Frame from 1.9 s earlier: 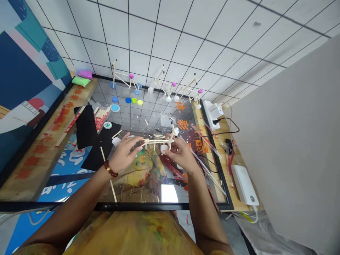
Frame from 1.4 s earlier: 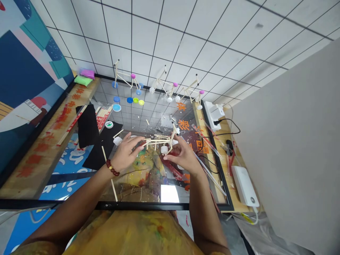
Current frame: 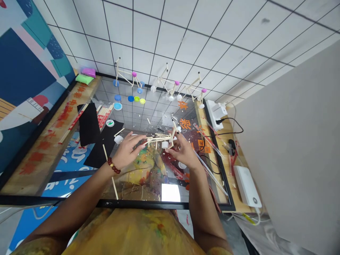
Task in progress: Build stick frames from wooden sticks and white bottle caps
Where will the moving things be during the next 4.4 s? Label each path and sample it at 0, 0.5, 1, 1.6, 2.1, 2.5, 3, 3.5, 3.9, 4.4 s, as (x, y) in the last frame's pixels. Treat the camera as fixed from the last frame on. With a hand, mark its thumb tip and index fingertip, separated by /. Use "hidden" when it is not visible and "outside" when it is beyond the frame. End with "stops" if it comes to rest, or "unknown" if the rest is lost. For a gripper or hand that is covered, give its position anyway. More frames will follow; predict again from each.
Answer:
left hand: (144, 145)/(147, 138) (143, 145)/(147, 138) (143, 144)/(147, 138) (146, 148)/(147, 137) (150, 145)/(146, 141) (148, 145)/(145, 142) (151, 147)/(148, 137) (151, 144)/(152, 139) (153, 141)/(154, 138) (151, 139)/(152, 137)
right hand: (166, 150)/(169, 129) (180, 145)/(182, 134) (180, 143)/(184, 132) (164, 140)/(165, 141) (159, 142)/(160, 144) (164, 141)/(164, 143) (166, 141)/(165, 143) (167, 141)/(167, 142) (167, 138)/(167, 139) (168, 141)/(166, 136)

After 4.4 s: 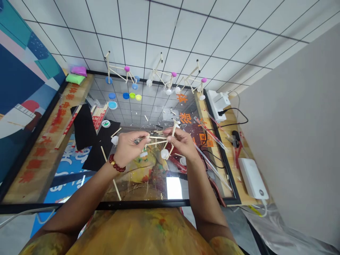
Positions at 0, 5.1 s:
right hand: (167, 139)/(165, 134) (181, 165)/(190, 139)

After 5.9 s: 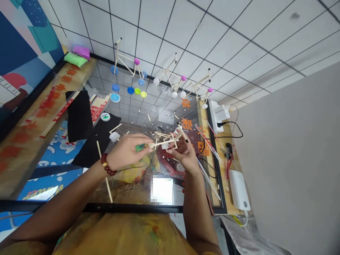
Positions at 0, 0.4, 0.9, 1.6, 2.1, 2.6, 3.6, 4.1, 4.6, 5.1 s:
triangular wooden stick frame with black-tipped crossbar: (167, 142) (167, 141) (165, 141) (160, 139) (166, 141) (168, 142) (168, 142) (165, 138) stops
left hand: (152, 149)/(155, 144) (151, 148)/(155, 143) (149, 145)/(154, 143) (149, 145)/(154, 144) (148, 144)/(148, 139) (149, 146)/(150, 146) (152, 145)/(156, 142) (149, 140)/(153, 139) (151, 140)/(155, 139) (149, 143)/(151, 138)
right hand: (169, 151)/(176, 130) (167, 148)/(174, 130) (168, 148)/(175, 132) (161, 150)/(173, 122) (165, 142)/(166, 141) (167, 143)/(168, 143) (165, 143)/(166, 142) (164, 140)/(167, 133) (165, 149)/(173, 126) (166, 149)/(171, 136)

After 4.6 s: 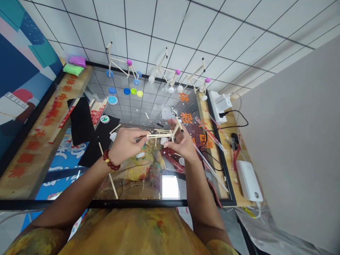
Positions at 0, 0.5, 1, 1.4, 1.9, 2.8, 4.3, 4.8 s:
triangular wooden stick frame with black-tipped crossbar: (164, 135) (163, 135) (157, 134) (160, 144) (158, 140) (150, 142) (154, 138) (149, 144)
white bottle cap wheel with stick fork: (164, 141) (164, 141) (164, 141) hidden hidden (164, 151) (174, 156) (171, 153)
left hand: (147, 137)/(152, 136) (146, 139)/(148, 135) (141, 144)/(148, 136) (145, 147)/(150, 137) (156, 151)/(152, 138) (145, 126)/(140, 132) (159, 150)/(152, 143) (162, 167)/(163, 143)
right hand: (163, 144)/(169, 121) (164, 145)/(169, 131) (166, 138)/(169, 140) (163, 143)/(171, 142) (161, 142)/(169, 136) (159, 149)/(159, 146) (166, 159)/(164, 157) (168, 158)/(162, 158)

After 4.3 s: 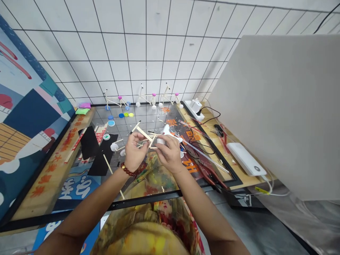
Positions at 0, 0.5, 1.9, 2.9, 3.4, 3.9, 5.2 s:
triangular wooden stick frame with black-tipped crossbar: (144, 136) (142, 143) (142, 142) (145, 130) (140, 131) (138, 132) (150, 146)
white bottle cap wheel with stick fork: (160, 142) (158, 141) (159, 146) (159, 149) (159, 154) (154, 157) (123, 150)
left hand: (149, 142)/(142, 137) (155, 154)/(151, 136) (145, 140)/(145, 138) (139, 131)/(143, 130) (135, 132)/(136, 132) (157, 160)/(152, 145) (130, 143)/(133, 142)
right hand: (157, 148)/(154, 146) (160, 149)/(154, 149) (161, 144)/(157, 144) (160, 143)/(158, 147) (161, 149)/(159, 149) (159, 155)/(159, 157) (162, 131)/(158, 133)

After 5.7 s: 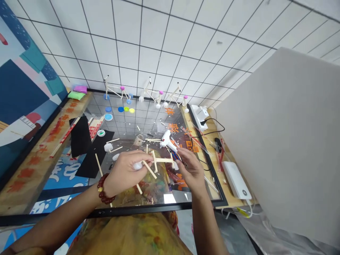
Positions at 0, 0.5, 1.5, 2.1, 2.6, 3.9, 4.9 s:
triangular wooden stick frame with black-tipped crossbar: (162, 161) (160, 152) (144, 151) (141, 146) (153, 142) (173, 143) (160, 150)
white bottle cap wheel with stick fork: (138, 166) (143, 166) (130, 168) (122, 148) (132, 149) (135, 158) (140, 157)
left hand: (152, 163)/(156, 163) (156, 163)/(156, 158) (143, 146)/(142, 145) (130, 138)/(130, 139) (145, 148)/(148, 145) (148, 163)/(147, 160) (145, 160)/(145, 148)
right hand: (178, 162)/(177, 154) (167, 165)/(164, 161) (168, 165)/(164, 168) (143, 154)/(143, 145) (152, 138)/(153, 146) (166, 147)/(163, 144) (156, 153)/(153, 151)

